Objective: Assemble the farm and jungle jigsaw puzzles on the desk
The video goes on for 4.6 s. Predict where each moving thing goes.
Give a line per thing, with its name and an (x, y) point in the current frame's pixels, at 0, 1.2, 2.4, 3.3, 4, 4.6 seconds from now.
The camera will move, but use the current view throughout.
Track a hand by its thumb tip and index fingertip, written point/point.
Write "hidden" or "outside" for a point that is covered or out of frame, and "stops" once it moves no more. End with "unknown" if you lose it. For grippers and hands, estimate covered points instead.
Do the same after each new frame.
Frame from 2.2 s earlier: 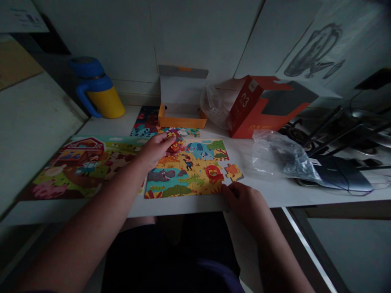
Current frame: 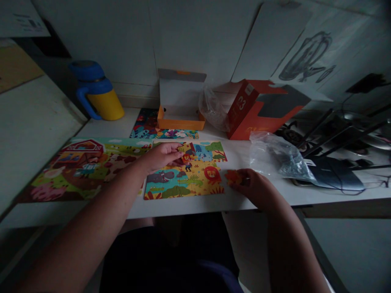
orange jigsaw piece: (233, 177) (229, 180) (228, 170) (228, 169) hidden hidden
left hand: (187, 155)/(187, 155) (187, 155)/(187, 155) (187, 154)/(189, 152) (186, 152)/(187, 151) (184, 148)/(185, 148) (203, 175)/(197, 155)
right hand: (231, 183)/(236, 173) (230, 187)/(235, 187) (230, 168)/(228, 165) (228, 165)/(229, 162) (206, 174)/(212, 157) (206, 173)/(212, 156)

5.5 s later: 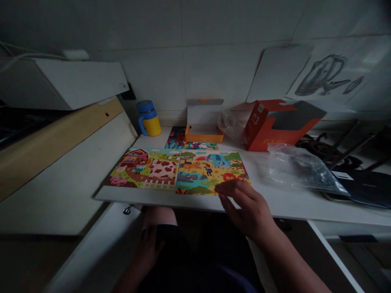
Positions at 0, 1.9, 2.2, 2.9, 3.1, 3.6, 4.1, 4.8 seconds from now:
right hand: (223, 194)/(214, 190) (253, 174)/(251, 171) (249, 174)/(248, 172) (244, 176)/(242, 175) (244, 176)/(241, 176) (254, 190)/(248, 182) (252, 195)/(240, 184) (254, 194)/(241, 183)

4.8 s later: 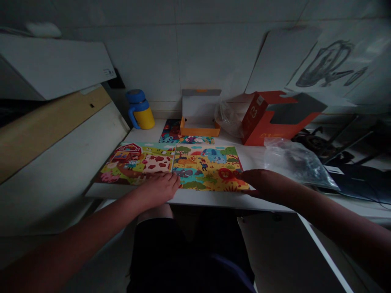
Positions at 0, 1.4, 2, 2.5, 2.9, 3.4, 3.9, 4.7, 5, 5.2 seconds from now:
yellow-orange corner jigsaw pieces: (244, 185) (240, 179) (245, 171) (209, 178) (204, 178) (203, 176) (206, 178) (260, 177) stops
left hand: (172, 187)/(179, 181) (173, 184)/(183, 176) (177, 181)/(189, 174) (196, 186)/(200, 180) (197, 187)/(200, 179) (199, 188)/(203, 187) (202, 190)/(203, 180) (206, 195)/(209, 179) (208, 202)/(211, 183) (207, 195)/(209, 182)
right hand: (248, 189)/(236, 178) (245, 183)/(231, 179) (245, 173)/(244, 171) (215, 185)/(207, 180) (210, 192)/(203, 183) (207, 191)/(204, 179) (208, 190)/(209, 179) (260, 188)/(262, 180) (262, 186)/(262, 178) (260, 179)/(262, 176)

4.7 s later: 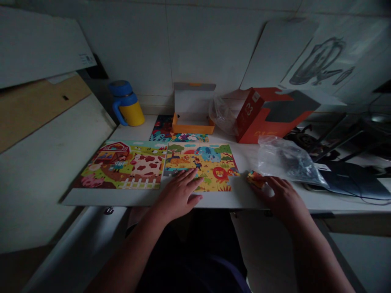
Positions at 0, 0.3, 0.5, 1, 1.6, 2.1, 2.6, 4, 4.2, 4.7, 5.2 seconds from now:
green corner jigsaw pieces: (224, 151) (224, 151) (224, 151) hidden hidden (219, 146) (226, 144) (198, 147) stops
left hand: (201, 197)/(204, 180) (202, 204)/(205, 183) (201, 197)/(204, 183) (178, 157)/(173, 146) (179, 156)/(173, 143) (177, 154)/(176, 144) (180, 147)/(175, 144) (197, 153)/(200, 146) (195, 149)/(198, 146) (189, 146)/(192, 144) (193, 147)/(191, 150)
right hand: (254, 187)/(256, 179) (256, 186)/(256, 177) (255, 179)/(256, 175) (221, 144)/(222, 144) (219, 144)/(223, 143) (217, 145)/(221, 142) (221, 142)/(225, 139) (201, 149)/(204, 146) (202, 148)/(205, 145) (205, 146)/(207, 145) (201, 149)/(205, 145)

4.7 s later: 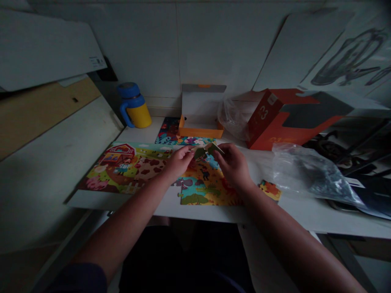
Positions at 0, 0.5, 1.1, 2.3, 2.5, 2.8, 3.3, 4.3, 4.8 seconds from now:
green corner jigsaw pieces: (207, 151) (205, 152) (208, 155) (217, 151) (251, 164) (269, 189) (270, 190) (277, 198) (281, 201)
left hand: (196, 151)/(198, 149) (200, 153)/(198, 156) (205, 164)/(206, 164) (200, 153)/(200, 152) (197, 153)/(197, 152) (197, 157)/(198, 157) (194, 156)/(194, 156) (188, 153)/(188, 154) (173, 145)/(174, 148)
right hand: (214, 153)/(215, 151) (208, 155)/(213, 151) (209, 156)/(212, 146) (217, 162)/(218, 150) (250, 174)/(253, 163) (271, 199)/(275, 187) (273, 200)/(274, 191) (285, 211)/(281, 201) (282, 211)/(280, 206)

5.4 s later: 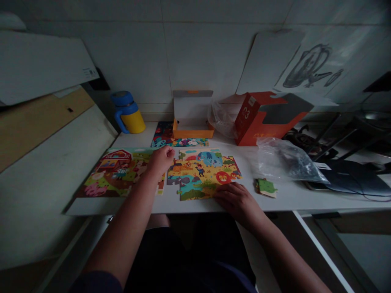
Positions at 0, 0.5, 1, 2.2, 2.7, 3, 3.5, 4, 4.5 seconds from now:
pale blue edge jigsaw pieces: (213, 155) (213, 155) (213, 155) (213, 155) (213, 156) (211, 152) (209, 153) (202, 151) (200, 150)
left hand: (174, 151)/(174, 154) (181, 155)/(184, 158) (182, 156)/(184, 158) (189, 160)/(183, 148) (188, 157)/(187, 148) (188, 158)/(188, 150) (188, 158)/(189, 151) (191, 154)/(194, 145) (197, 156)/(202, 146)
right hand: (218, 199)/(214, 197) (216, 196)/(213, 195) (216, 197)/(214, 196) (215, 197)/(214, 195) (220, 165)/(216, 158) (218, 159)/(212, 148) (218, 158)/(217, 153) (206, 157)/(207, 146) (204, 152)/(202, 149)

